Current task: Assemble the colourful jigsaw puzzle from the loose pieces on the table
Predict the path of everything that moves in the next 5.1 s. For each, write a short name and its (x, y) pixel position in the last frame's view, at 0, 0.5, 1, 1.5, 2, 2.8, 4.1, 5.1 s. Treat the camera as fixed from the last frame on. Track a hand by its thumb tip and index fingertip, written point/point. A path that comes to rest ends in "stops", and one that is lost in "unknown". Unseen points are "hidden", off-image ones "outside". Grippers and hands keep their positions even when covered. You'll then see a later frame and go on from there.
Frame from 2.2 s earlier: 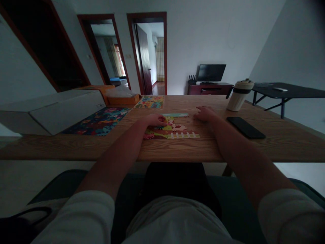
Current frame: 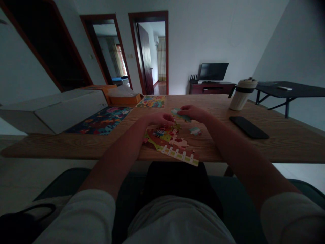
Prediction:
pink and green jigsaw section: (153, 142) (153, 142) (153, 142) (153, 142) (153, 142) (153, 142) (153, 142) (155, 154)
sky-blue jigsaw strip: (181, 114) (184, 112) (178, 111) (174, 114) (173, 112) (198, 118) stops
right hand: (177, 113)/(179, 115) (180, 110)/(183, 112) (177, 110)/(178, 110) (176, 115)/(173, 112) (175, 109)/(175, 106) (196, 115)/(195, 111) (192, 132)/(193, 132) (190, 160)/(182, 150)

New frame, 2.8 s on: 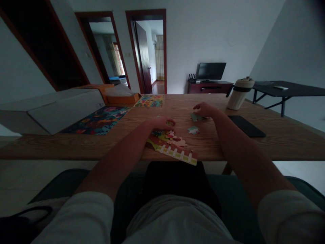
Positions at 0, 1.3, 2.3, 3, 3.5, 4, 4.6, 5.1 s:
pink and green jigsaw section: (153, 141) (153, 141) (153, 154) (162, 144) (154, 143) stops
white fence jigsaw strip: (179, 155) (179, 155) (182, 156) (194, 119) (187, 99) (180, 109) stops
left hand: (174, 131)/(175, 125) (162, 124)/(167, 119) (181, 145)/(183, 140) (171, 151)/(175, 139) (186, 111)/(186, 107) (179, 114)/(179, 113) (180, 114)/(180, 113) (177, 112)/(176, 112)
right hand: (194, 114)/(193, 111) (190, 131)/(191, 131) (189, 159)/(180, 150) (192, 121)/(192, 122) (183, 88)/(182, 92) (181, 102)/(180, 103) (185, 101)/(183, 101) (183, 102)/(180, 105)

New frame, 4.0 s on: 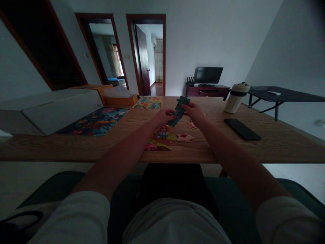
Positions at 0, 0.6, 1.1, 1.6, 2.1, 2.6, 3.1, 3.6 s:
white fence jigsaw strip: (179, 111) (179, 112) (177, 111) (178, 109) (175, 114) (195, 120) hidden hidden
cow picture jigsaw section: (183, 138) (183, 138) (183, 138) (183, 138) (183, 138) (183, 138) (183, 138) (176, 136)
left hand: (177, 116)/(177, 115) (178, 116)/(178, 115) (176, 114)/(175, 114) (177, 112)/(176, 108) (176, 110)/(173, 109) (170, 119)/(171, 118) (165, 112)/(165, 111) (159, 140)/(157, 133)
right hand: (180, 104)/(179, 105) (184, 103)/(182, 104) (182, 104)/(179, 107) (180, 107)/(179, 107) (172, 117)/(172, 119) (198, 121)/(197, 116) (197, 128)/(193, 121) (179, 145)/(177, 137)

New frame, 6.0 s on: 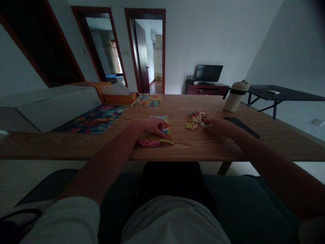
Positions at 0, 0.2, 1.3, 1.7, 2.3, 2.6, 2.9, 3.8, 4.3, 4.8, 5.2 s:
red barn jigsaw section: (162, 125) (165, 125) (165, 123) (166, 122) (171, 109) (172, 106) (173, 104) (179, 100) (170, 109) stops
left hand: (167, 138)/(160, 132) (170, 138)/(162, 132) (160, 110)/(159, 109) (160, 109)/(157, 107) (169, 123)/(170, 120) (169, 117)/(169, 114) (168, 116)/(169, 114) (165, 113)/(165, 112) (162, 108)/(164, 108) (167, 111)/(166, 111) (167, 111)/(167, 112)
right hand: (206, 127)/(204, 124) (199, 123)/(197, 119) unknown

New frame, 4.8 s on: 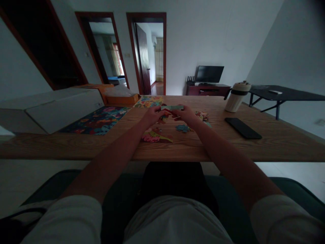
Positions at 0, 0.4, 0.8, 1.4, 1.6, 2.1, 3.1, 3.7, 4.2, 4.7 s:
red barn jigsaw section: (171, 110) (170, 110) (180, 104) (202, 103) (209, 105) (211, 118) (185, 119) (190, 124) (186, 124) (184, 126)
left hand: (168, 112)/(168, 112) (168, 112)/(168, 113) (169, 114)/(168, 112) (183, 116)/(185, 113) (182, 132)/(185, 125) (183, 129)/(185, 124) (176, 115)/(178, 120) (187, 129)/(182, 126) (191, 128)/(192, 124) (183, 129)/(184, 129)
right hand: (170, 110)/(172, 111) (172, 108)/(174, 109) (174, 104)/(176, 106) (198, 104)/(199, 99) (204, 108)/(204, 102) (208, 119)/(205, 118) (188, 120)/(181, 111) (191, 124)/(187, 123) (191, 123)/(186, 121) (193, 134)/(187, 124)

